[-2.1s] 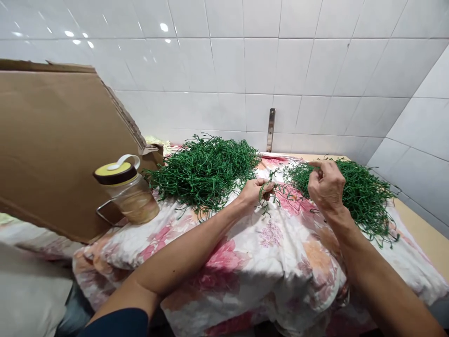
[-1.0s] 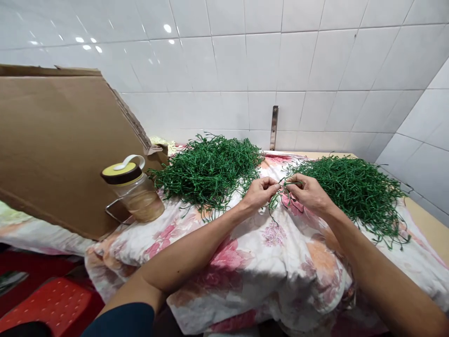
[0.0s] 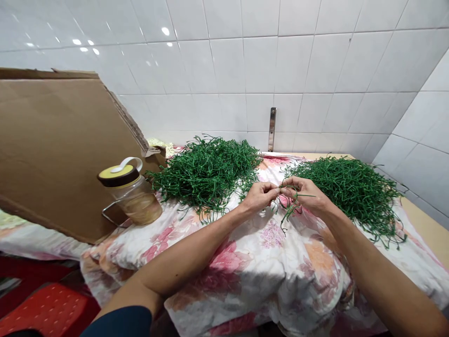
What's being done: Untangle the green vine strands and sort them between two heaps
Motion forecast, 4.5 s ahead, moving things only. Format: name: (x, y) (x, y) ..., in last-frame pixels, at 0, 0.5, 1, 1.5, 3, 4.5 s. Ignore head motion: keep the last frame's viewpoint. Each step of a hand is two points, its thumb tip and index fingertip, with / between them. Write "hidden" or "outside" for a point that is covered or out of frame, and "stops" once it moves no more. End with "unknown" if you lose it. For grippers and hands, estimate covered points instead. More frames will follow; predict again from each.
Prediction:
tangled green vine bunch: (289, 200) (290, 200) (288, 195) (289, 199) (287, 202) (276, 196)
right hand: (280, 190)/(282, 188) (277, 189)/(282, 191) (278, 187)/(283, 192) (277, 191)/(280, 192) (275, 191)/(281, 195) (275, 195)/(279, 198)

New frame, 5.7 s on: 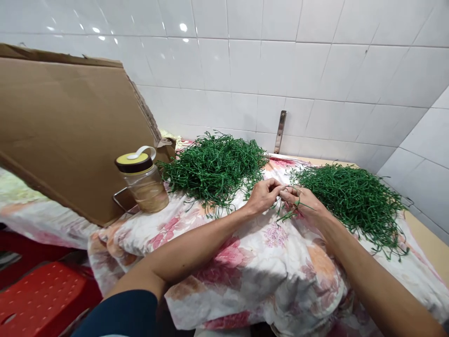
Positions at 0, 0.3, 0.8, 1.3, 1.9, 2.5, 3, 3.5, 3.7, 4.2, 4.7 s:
tangled green vine bunch: (290, 203) (288, 201) (292, 204) (291, 205) (292, 205) (292, 203) (284, 198) (277, 189) (276, 194) (278, 195) (282, 196)
green vine strand: hidden hidden hidden hidden hidden hidden (289, 190) (309, 173) hidden hidden hidden
left hand: (285, 187)/(283, 191) (284, 186)/(282, 193) (283, 192)/(286, 194) (283, 192)/(286, 195) (284, 192)/(283, 196) (283, 190)/(279, 197) (282, 188)/(278, 194) (279, 180)/(276, 186) (281, 181)/(278, 186) (285, 182)/(280, 185) (287, 184)/(283, 186)
right hand: (280, 193)/(288, 201) (279, 195)/(288, 202) (283, 196)/(291, 204) (283, 193)/(291, 202) (284, 195)/(286, 198) (282, 194)/(285, 197) (285, 192)/(285, 197) (318, 174)/(315, 176) (321, 178)/(320, 165) (311, 186)/(304, 181) (302, 181)/(301, 182)

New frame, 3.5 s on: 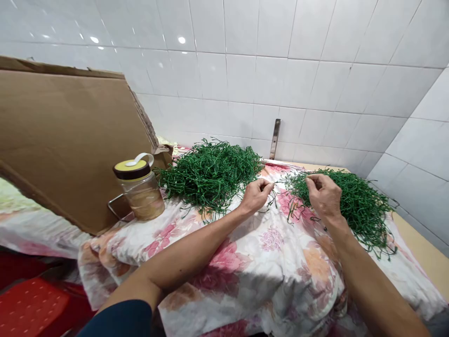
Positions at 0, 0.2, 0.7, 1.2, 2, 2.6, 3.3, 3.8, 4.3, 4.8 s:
tangled green vine bunch: (272, 194) (271, 198) (274, 199) (277, 200) (288, 204) (285, 206) (287, 207) (288, 208) (277, 196) (281, 200)
right hand: (310, 179)/(307, 180) (313, 182)/(312, 170) (304, 190)/(298, 186) (296, 185)/(295, 186) (277, 194)/(282, 197) (279, 194)/(279, 197) (280, 194)/(281, 196) (277, 194)/(280, 200) (311, 180)/(308, 175) (278, 196)/(279, 202)

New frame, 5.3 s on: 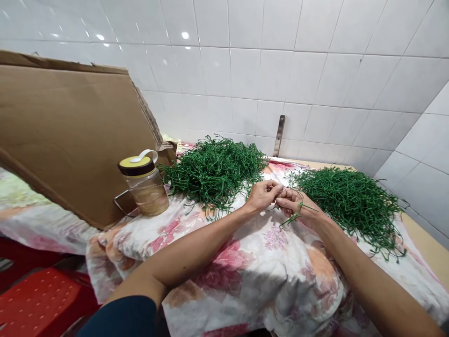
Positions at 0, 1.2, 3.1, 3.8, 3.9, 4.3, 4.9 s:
tangled green vine bunch: (290, 205) (294, 199) (288, 195) stops
right hand: (276, 201)/(281, 205) (285, 188)/(286, 193) (280, 194)/(280, 194) (280, 191)/(280, 193) (281, 191)/(282, 194) (280, 193)/(282, 194) (283, 192)/(282, 190)

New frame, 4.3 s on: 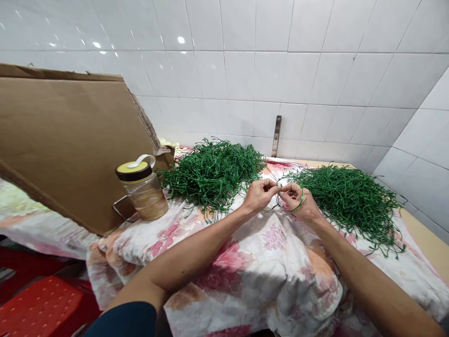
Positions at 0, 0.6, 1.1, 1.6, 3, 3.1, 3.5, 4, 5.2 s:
tangled green vine bunch: (286, 196) (286, 193) (288, 193) (287, 193) (270, 197) stops

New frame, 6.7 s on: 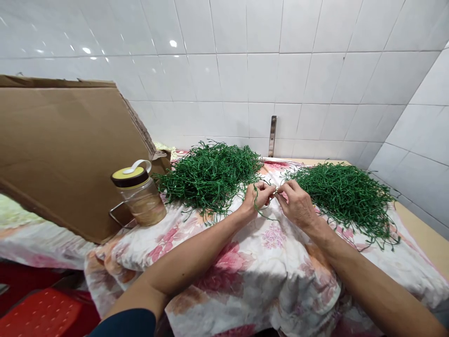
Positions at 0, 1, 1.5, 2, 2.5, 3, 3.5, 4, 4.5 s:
green vine strand: hidden hidden hidden hidden hidden hidden hidden (278, 193) (284, 181)
left hand: (277, 186)/(271, 195) (277, 186)/(273, 194) (270, 176)/(264, 185) (281, 187)/(274, 196) (277, 190)/(279, 191) (276, 188)/(278, 191) (278, 186)/(274, 195) (278, 186)/(273, 195) (274, 181)/(268, 189)
right hand: (277, 193)/(277, 193) (275, 192)/(273, 199) (286, 183)/(283, 185) (291, 180)/(288, 183) (277, 191)/(277, 205) (276, 190)/(274, 199) (274, 195)/(278, 199) (278, 195)/(280, 204) (283, 187)/(282, 196)

